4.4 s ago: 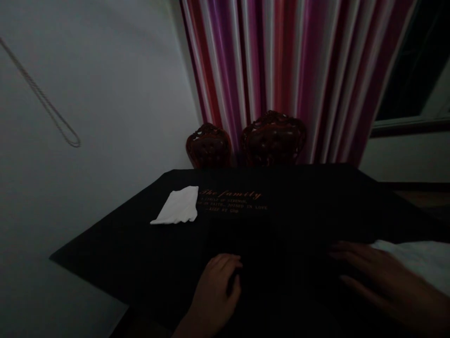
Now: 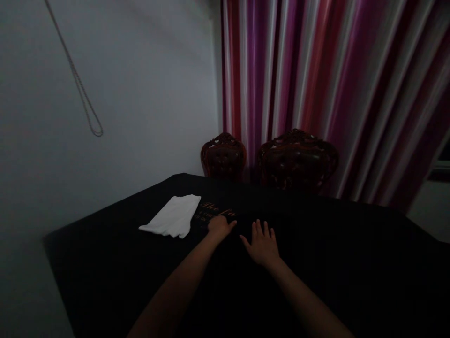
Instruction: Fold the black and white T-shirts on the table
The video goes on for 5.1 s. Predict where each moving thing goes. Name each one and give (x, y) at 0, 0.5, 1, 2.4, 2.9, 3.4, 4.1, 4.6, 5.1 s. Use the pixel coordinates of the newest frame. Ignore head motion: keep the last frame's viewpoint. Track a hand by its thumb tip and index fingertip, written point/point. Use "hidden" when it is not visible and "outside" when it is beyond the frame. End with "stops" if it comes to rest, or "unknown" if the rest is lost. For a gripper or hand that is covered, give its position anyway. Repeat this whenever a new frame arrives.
black T-shirt with round logo: (246, 272) (258, 278) (254, 280) outside (274, 337) hidden hidden hidden hidden
white T-shirt with small chest emblem: (174, 217) (174, 217) (174, 217) (174, 217) (174, 217) (174, 217) (174, 217) (173, 216) (220, 283)
left hand: (235, 223)/(226, 224) (263, 232)/(261, 224) (235, 253)/(254, 242) outside/(202, 308) outside unknown
right hand: (241, 236)/(255, 224) (273, 212)/(272, 211) (254, 233)/(254, 220) outside unknown

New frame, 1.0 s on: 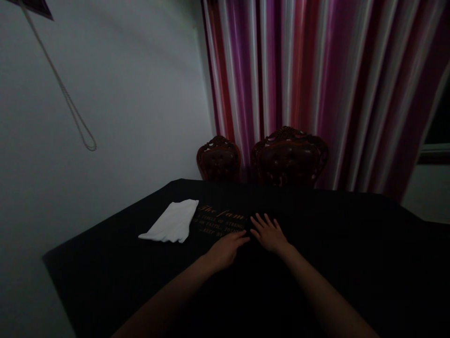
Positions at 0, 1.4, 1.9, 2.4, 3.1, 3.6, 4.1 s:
black T-shirt with round logo: (253, 277) outside (268, 327) hidden outside stops
white T-shirt with small chest emblem: (173, 223) (173, 223) (173, 223) (173, 223) (173, 223) (171, 223) (218, 282)
left hand: (233, 252)/(251, 240) (198, 334)/(199, 307) outside/(238, 337) unknown
right hand: (251, 231)/(250, 219) outside/(325, 319) unknown

